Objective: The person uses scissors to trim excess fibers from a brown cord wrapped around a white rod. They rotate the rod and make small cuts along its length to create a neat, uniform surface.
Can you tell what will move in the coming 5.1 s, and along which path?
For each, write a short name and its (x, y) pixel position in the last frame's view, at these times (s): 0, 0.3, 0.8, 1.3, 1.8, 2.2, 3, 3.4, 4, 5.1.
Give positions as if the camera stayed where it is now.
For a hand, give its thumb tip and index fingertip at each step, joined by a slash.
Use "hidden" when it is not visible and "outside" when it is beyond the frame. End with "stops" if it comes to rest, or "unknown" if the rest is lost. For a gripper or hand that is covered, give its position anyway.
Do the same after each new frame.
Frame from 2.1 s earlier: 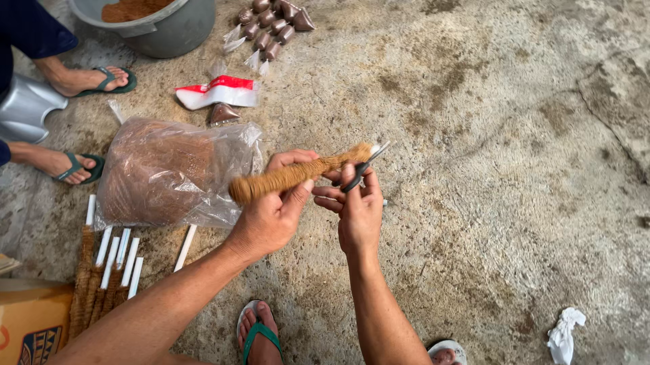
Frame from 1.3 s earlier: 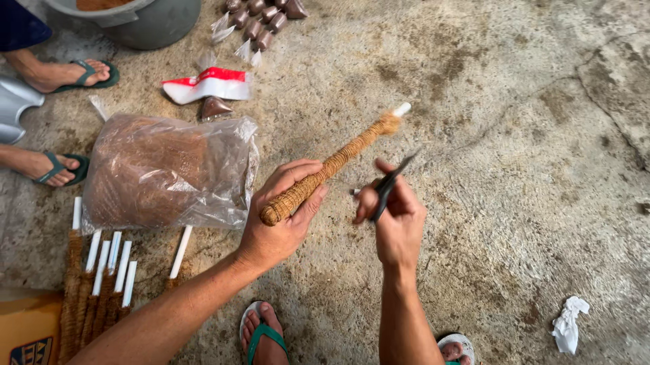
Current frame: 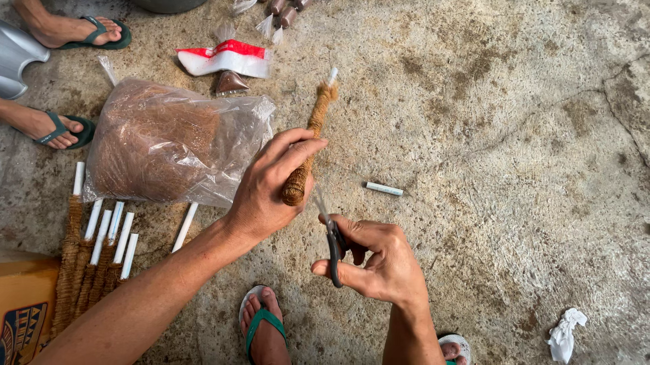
white rod wrapped in brown fiber: (313, 132) (310, 133) (311, 132) (320, 140) (316, 158) (313, 162) (320, 158) (325, 163) (324, 158) (330, 163)
black-handled scissors: (331, 232) (326, 232) (329, 225) (324, 229) (331, 215) (333, 207) (319, 205) (322, 203) (320, 208) (324, 215)
left hand: (309, 175)/(320, 143) (313, 182)/(323, 149) (309, 189)/(325, 154) (315, 191)/(326, 144) (304, 188)/(312, 133) (303, 180)/(298, 141) (307, 179)/(291, 155) (307, 189)/(283, 163) (301, 190)/(279, 165) (310, 199)/(288, 175)
right hand: (318, 268)/(326, 223) (311, 266)/(322, 215) (320, 251)/(329, 213) (316, 253)/(314, 229) (316, 242)/(329, 211) (317, 232)/(326, 201) (301, 229)/(316, 199) (304, 222)/(313, 201) (302, 235)/(314, 205) (307, 239)/(321, 211)

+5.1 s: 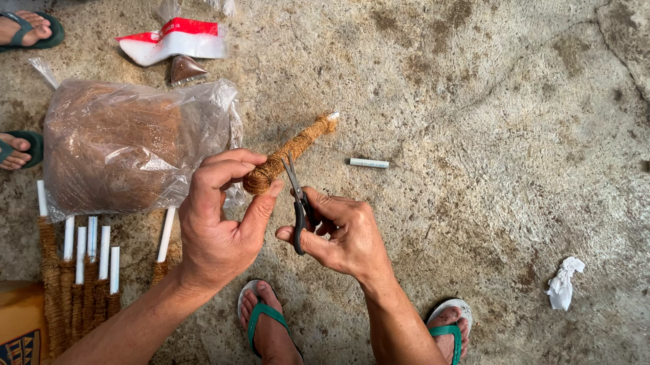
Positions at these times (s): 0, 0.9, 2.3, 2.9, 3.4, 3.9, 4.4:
black-handled scissors: (301, 202) (305, 199) (307, 195) (305, 196) (304, 195) (306, 191) (312, 191)
left hand: (279, 192)/(246, 170) (276, 189)/(259, 160) (268, 191)/(264, 164) (275, 191)/(269, 165) (271, 189)/(261, 160) (263, 187)/(262, 165) (274, 187)/(257, 162)
right hand: (285, 232)/(298, 197) (289, 228)/(302, 199) (290, 226)/(304, 198) (291, 227)/(306, 193) (293, 224)/(306, 189) (291, 224)/(306, 188) (300, 224)/(311, 198)

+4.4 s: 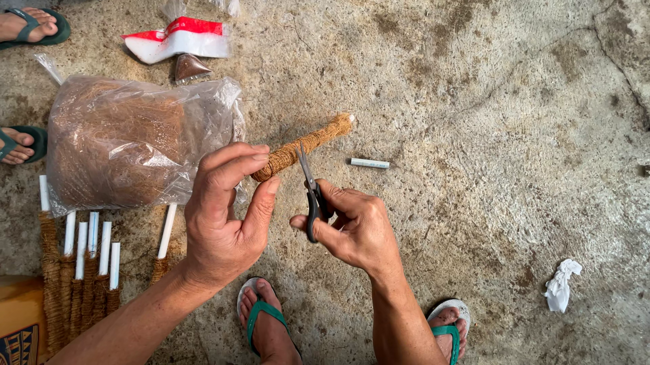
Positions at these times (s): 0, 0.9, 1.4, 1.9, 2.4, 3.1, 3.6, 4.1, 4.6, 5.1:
black-handled scissors: (313, 191) (309, 193) (306, 194) (305, 192) (303, 193) (309, 183) (316, 179) (316, 180) (318, 179) (323, 173)
left hand: (276, 186)/(261, 160) (274, 189)/(270, 171) (273, 194)/(275, 179) (270, 191)/(269, 172) (266, 186)/(266, 167) (275, 183)/(256, 152) (274, 188)/(259, 158) (270, 183)/(258, 156) (265, 180)/(262, 161) (267, 180)/(252, 151)
right hand: (301, 223)/(313, 197) (296, 228)/(309, 192) (294, 227)/(310, 190) (289, 224)/(305, 191) (296, 210)/(299, 183) (298, 201)/(305, 175) (301, 204)/(312, 185) (306, 205)/(319, 181) (309, 197)/(316, 167) (304, 194)/(319, 171)

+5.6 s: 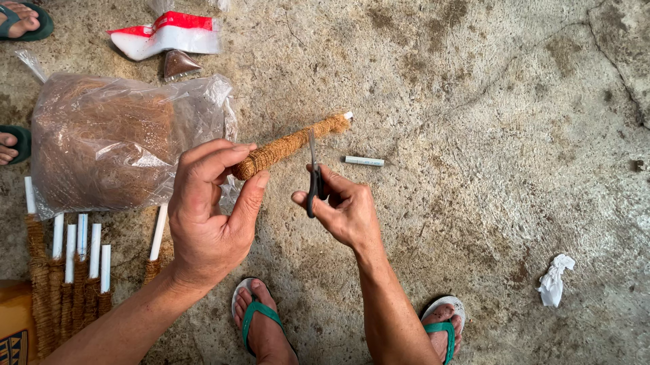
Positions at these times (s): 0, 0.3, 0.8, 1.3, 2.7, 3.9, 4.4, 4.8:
white rod wrapped in brown fiber: (294, 142) (293, 142) (291, 143) (291, 144) (294, 146) (289, 147) (296, 148) (320, 170)
black-handled scissors: (314, 173) (308, 174) (301, 180) (300, 179) (323, 167) (309, 175) (337, 164) (346, 184)
left hand: (263, 181)/(241, 151) (264, 182)/(242, 153) (263, 177)/(239, 150) (265, 179)/(236, 152) (270, 184)/(246, 155) (268, 182)/(242, 158) (274, 189)/(252, 161) (311, 234)/(295, 194)
right hand: (299, 198)/(313, 176) (291, 195)/(305, 172) (287, 202)/(295, 189) (283, 199)/(292, 185) (306, 185)/(319, 169) (297, 196)/(309, 177) (314, 178)/(332, 152) (323, 182)/(342, 166)

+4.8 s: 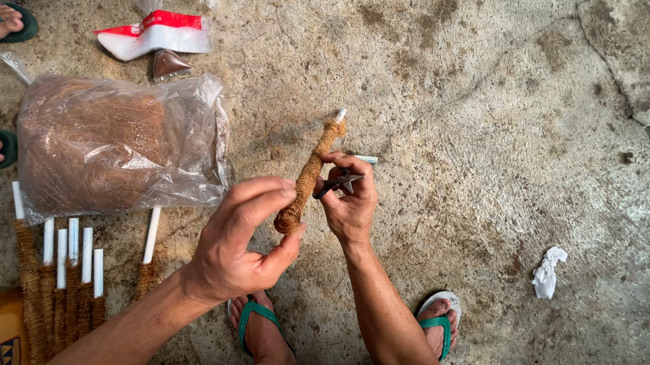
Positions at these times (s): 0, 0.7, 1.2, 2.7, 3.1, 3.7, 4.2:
white rod wrapped in brown fiber: (313, 168) (280, 157) (275, 156) stops
black-handled scissors: (339, 181) (313, 184) (298, 183) (303, 183) stops
left hand: (304, 233)/(287, 193) (275, 181)/(260, 155) (272, 181)/(254, 149) (264, 181)/(250, 148) stops
right hand: (316, 180)/(334, 163) (295, 211)/(307, 175) (284, 205)/(294, 188) (291, 210)/(307, 184) (291, 207)/(303, 182) (291, 211)/(307, 183) (293, 209)/(309, 180)

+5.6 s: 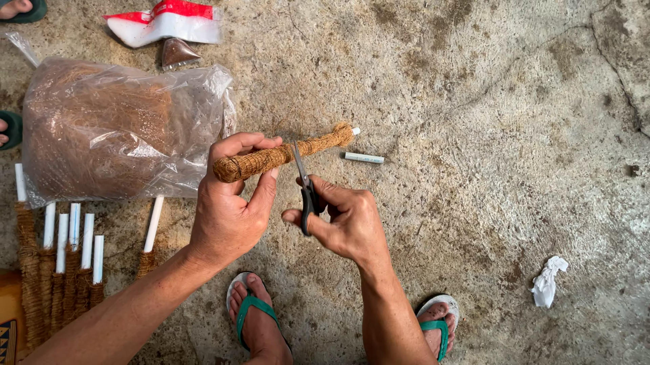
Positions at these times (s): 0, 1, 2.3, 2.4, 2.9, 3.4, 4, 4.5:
black-handled scissors: (306, 187) (333, 175) (320, 180) stops
left hand: (275, 176)/(261, 139) (289, 174)/(268, 148) (285, 175)/(272, 152) (281, 169)/(268, 147) (286, 177)/(276, 156) stops
right hand: (290, 216)/(306, 187) (316, 201)/(332, 179) (306, 204)/(319, 200) (307, 205)/(320, 201) (307, 206)/(322, 203) (309, 207)/(323, 198) (306, 205)/(323, 194) (306, 204)/(321, 191)

